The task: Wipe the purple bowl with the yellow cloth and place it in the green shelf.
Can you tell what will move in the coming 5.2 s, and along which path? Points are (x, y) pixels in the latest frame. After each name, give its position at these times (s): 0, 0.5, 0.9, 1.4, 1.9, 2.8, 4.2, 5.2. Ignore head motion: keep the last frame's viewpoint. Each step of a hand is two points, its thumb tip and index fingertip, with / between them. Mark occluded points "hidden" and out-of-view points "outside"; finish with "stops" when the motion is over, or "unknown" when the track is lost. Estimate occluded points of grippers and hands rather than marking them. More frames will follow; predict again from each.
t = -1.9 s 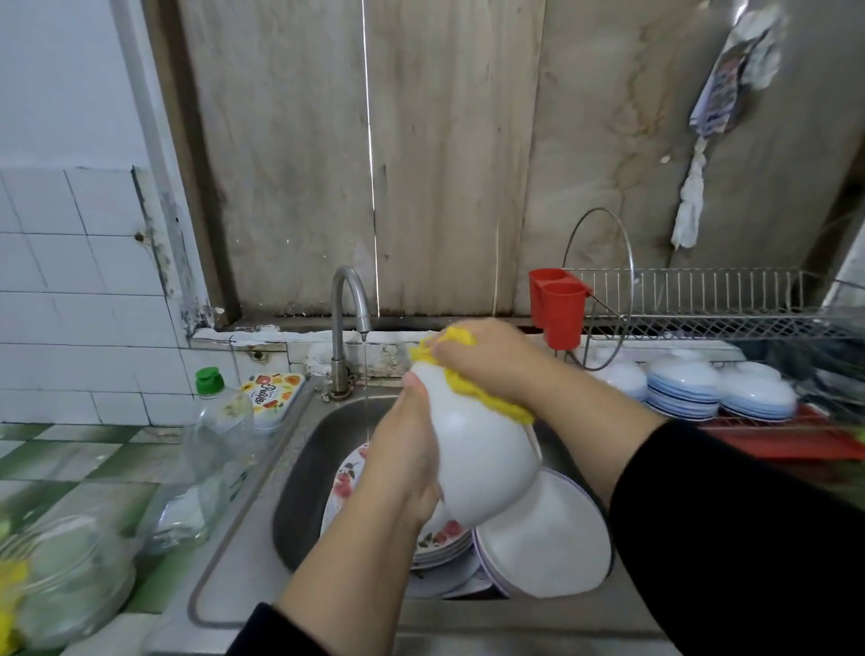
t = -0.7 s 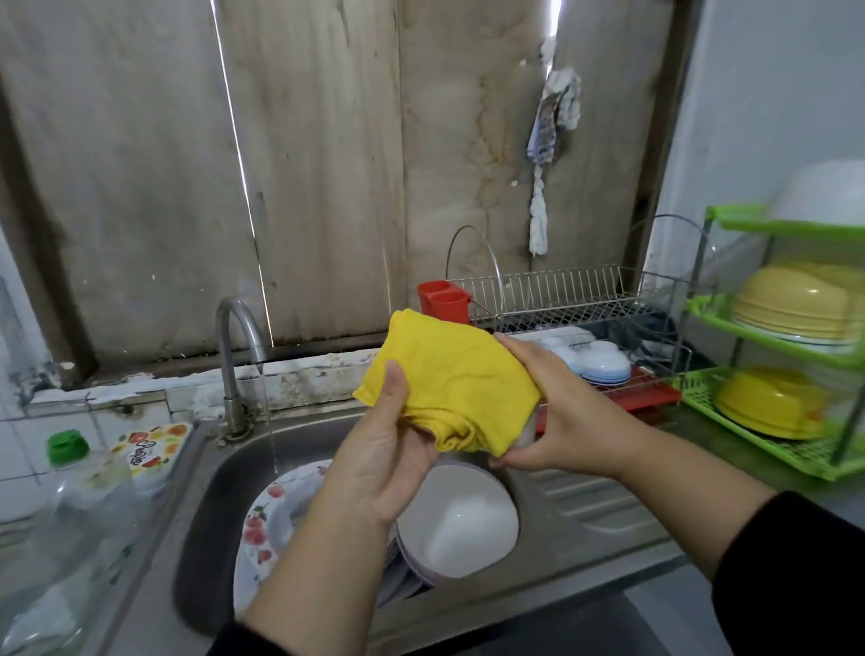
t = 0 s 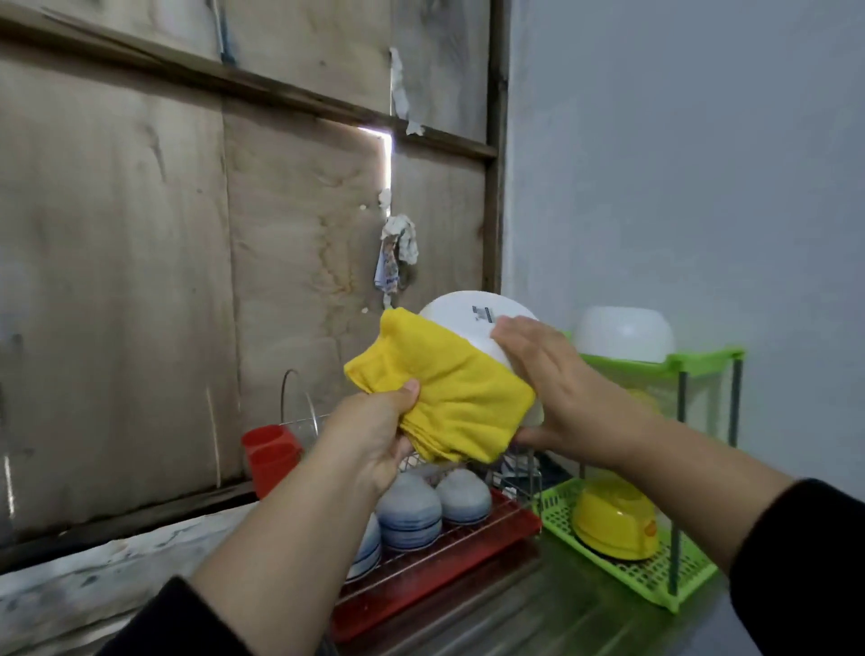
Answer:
yellow cloth: (443, 385) (517, 329) (536, 323) (540, 325) (535, 352) outside outside outside
white bowl: (481, 338) (594, 296) (613, 307) (618, 320) (626, 316) hidden hidden hidden
left hand: (418, 386)/(417, 375) (512, 312)/(500, 313) (534, 307)/(518, 310) (538, 307)/(524, 310) (517, 307)/(512, 309) (209, 636)/(234, 651) outside outside
right hand: (490, 441)/(490, 331) (616, 368)/(602, 287) (602, 333)/(601, 271) (598, 332)/(598, 288) (550, 312)/(537, 336) (338, 635)/(322, 604) outside outside

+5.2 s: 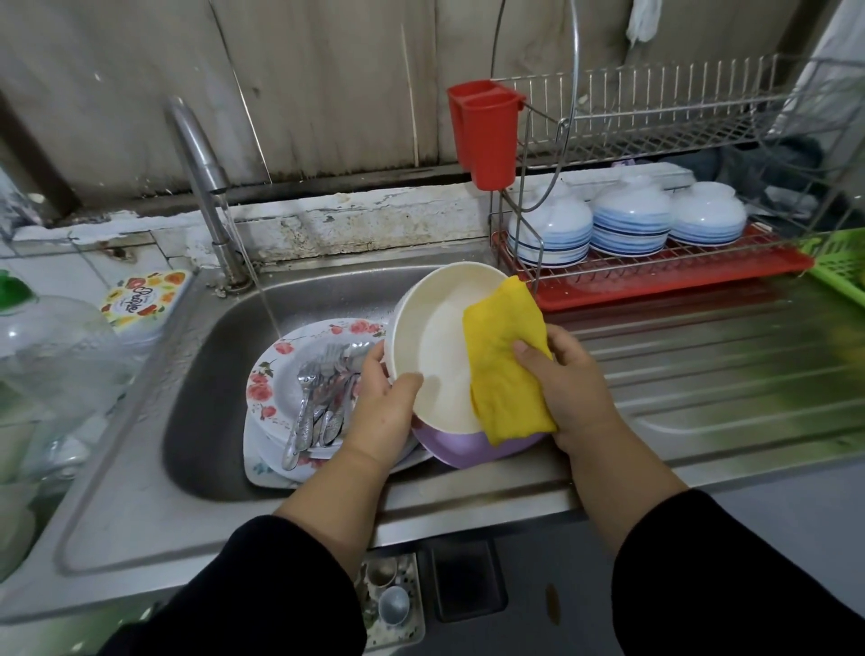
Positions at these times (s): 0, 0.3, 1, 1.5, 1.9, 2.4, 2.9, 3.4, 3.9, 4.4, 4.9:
yellow cloth: (507, 360) (480, 365) (404, 306) (374, 325) (363, 330) (412, 274) (430, 183) (436, 183) (409, 153) stops
white bowl: (457, 346) (431, 345) (407, 336) (404, 337) (396, 334) (380, 198) (403, 14) (401, 62) outside outside outside
left hand: (422, 372)/(401, 337) (395, 338)/(379, 321) (362, 336)/(401, 339) (354, 334)/(391, 332) (341, 331)/(381, 331) (319, 192)/(325, 167) (364, 20)/(320, 49) outside/(348, 52) outside outside/(309, 10) outside/(317, 21)
right hand: (512, 343)/(513, 327) (477, 336)/(483, 334) (409, 338)/(395, 317) (376, 363)/(365, 358) (355, 361)/(344, 352) (491, 344)/(402, 276) (421, 215)/(401, 205) (485, 198)/(425, 198) (457, 181)/(374, 163) (403, 204)/(369, 177) (393, 202)/(367, 184)

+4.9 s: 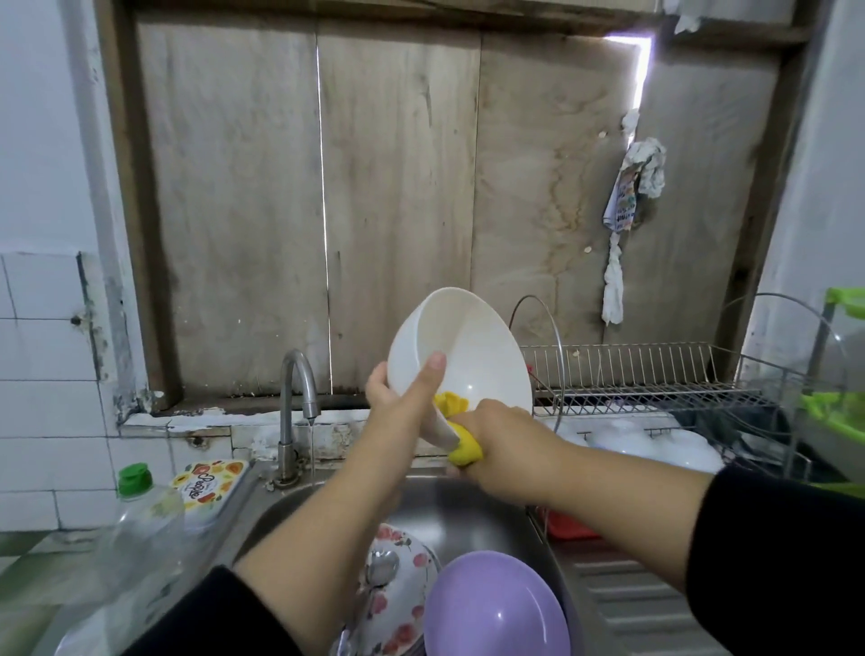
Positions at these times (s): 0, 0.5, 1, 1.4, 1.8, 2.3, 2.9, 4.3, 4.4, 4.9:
yellow cloth: (459, 430) (463, 460) (498, 504) (451, 433) (451, 447) (428, 434) (383, 453) (439, 481) (454, 492) (485, 416)
white bowl: (459, 368) (438, 396) (418, 458) (383, 473) (387, 493) (398, 499) (380, 533) (383, 456) (392, 457) (429, 461)
left hand: (452, 354)/(412, 353) (386, 351)/(418, 369) (351, 450)/(379, 434) (319, 425)/(348, 435) (322, 433)/(356, 445) (340, 420)/(373, 450) (318, 414)/(370, 454) (347, 416)/(406, 416) (345, 419)/(400, 415) (404, 401)/(433, 404)
right hand: (446, 459)/(429, 443) (416, 467)/(431, 449) (493, 432)/(457, 431) (429, 445)/(419, 415) (430, 440)/(424, 406) (418, 394)/(395, 392) (351, 466)/(340, 412) (447, 450)/(442, 406) (468, 440)/(460, 406) (443, 383)/(442, 397)

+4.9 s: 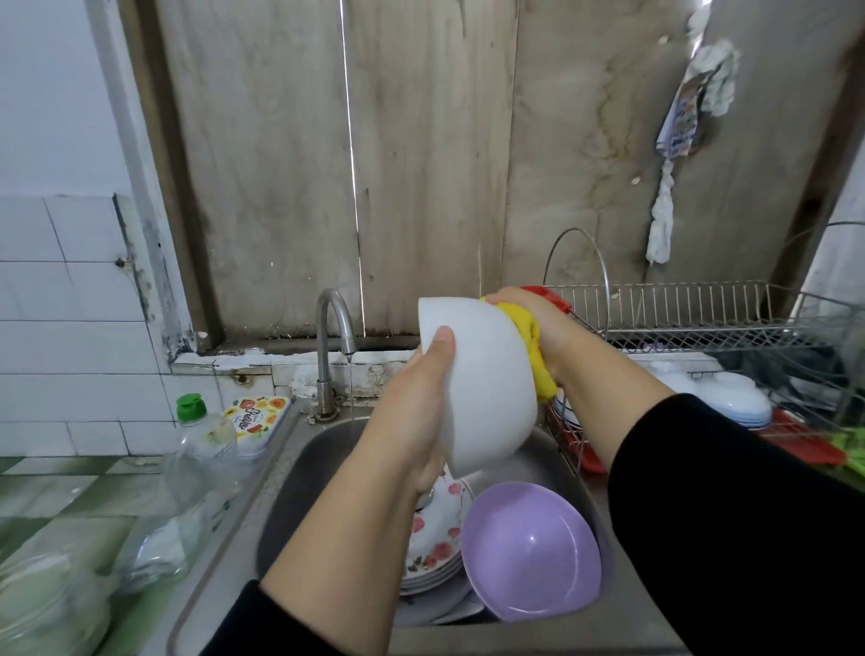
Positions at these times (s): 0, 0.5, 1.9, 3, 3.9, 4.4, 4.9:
yellow cloth: (528, 348) (454, 371) (742, 289) outside outside (790, 307) (590, 441)
white bowl: (476, 384) (466, 426) (845, 275) outside outside stops
left hand: (447, 328)/(475, 333) (393, 343)/(490, 333) (719, 281)/(722, 284) outside outside (763, 244)/(755, 247) (566, 371)/(561, 370)
right hand: (484, 315)/(484, 327) (459, 368)/(439, 340) (849, 382)/outside outside outside (818, 302)/(798, 288) (610, 427)/(582, 411)

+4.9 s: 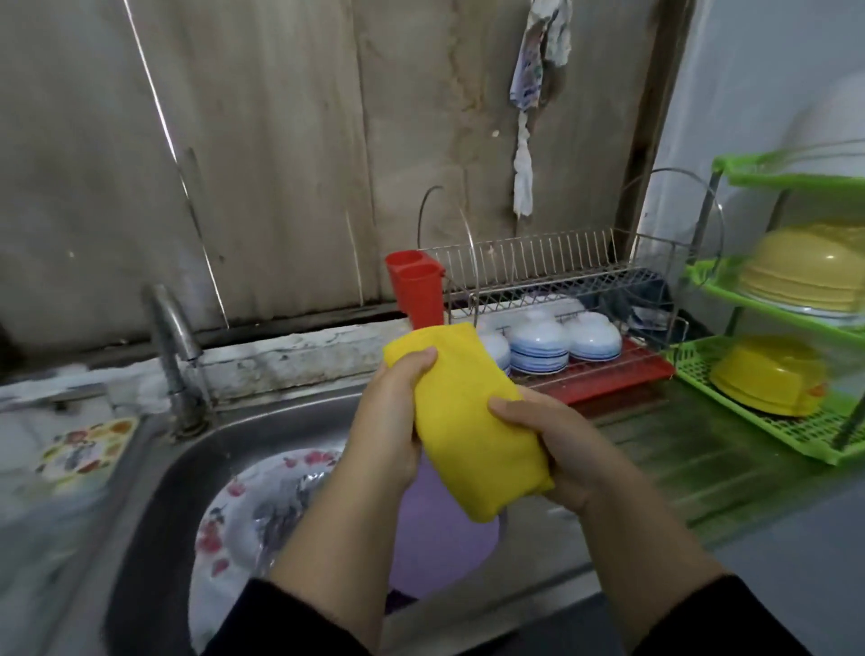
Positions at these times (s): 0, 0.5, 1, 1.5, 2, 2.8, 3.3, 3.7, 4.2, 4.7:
yellow cloth: (466, 417) (437, 463) (424, 471) (427, 473) (381, 425) (355, 398) (357, 430) (332, 483) (341, 465) (357, 452)
left hand: (435, 348)/(434, 345) (394, 430)/(374, 417) (389, 422)/(431, 428) (412, 423)/(421, 418) (274, 392)/(284, 398) (205, 356)/(223, 379) (283, 444)/(334, 444) unknown
right hand: (480, 401)/(456, 386) (442, 446)/(429, 426) (426, 445)/(415, 433) (404, 447)/(413, 428) (440, 371)/(437, 375) (412, 297)/(398, 318) (327, 355)/(316, 361) (279, 417)/(265, 416) (345, 400)/(357, 424) (384, 437)/(370, 437)

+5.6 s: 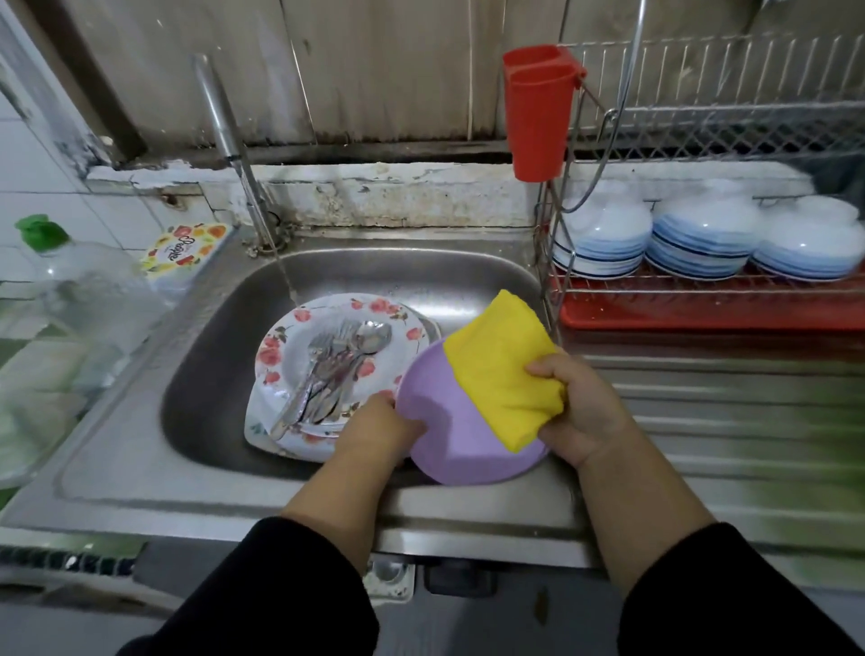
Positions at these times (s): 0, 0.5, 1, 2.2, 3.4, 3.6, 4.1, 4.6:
yellow cloth: (503, 368) (495, 371) (503, 367) (385, 370) (410, 200) (375, 276) (416, 169) (403, 164)
purple bowl: (466, 413) (445, 384) (412, 349) (434, 355) (423, 247) (387, 188) outside outside
left hand: (418, 418)/(403, 411) (390, 380)/(404, 376) (349, 319)/(375, 314) (357, 320)/(412, 323) (329, 218)/(405, 220) (271, 156)/(376, 176) outside outside
right hand: (515, 366)/(502, 333) (510, 367)/(497, 335) (515, 355)/(493, 327) (376, 368)/(363, 367) (434, 226)/(413, 205) (393, 268)/(332, 272) (495, 241)/(386, 129) (422, 205)/(386, 201)

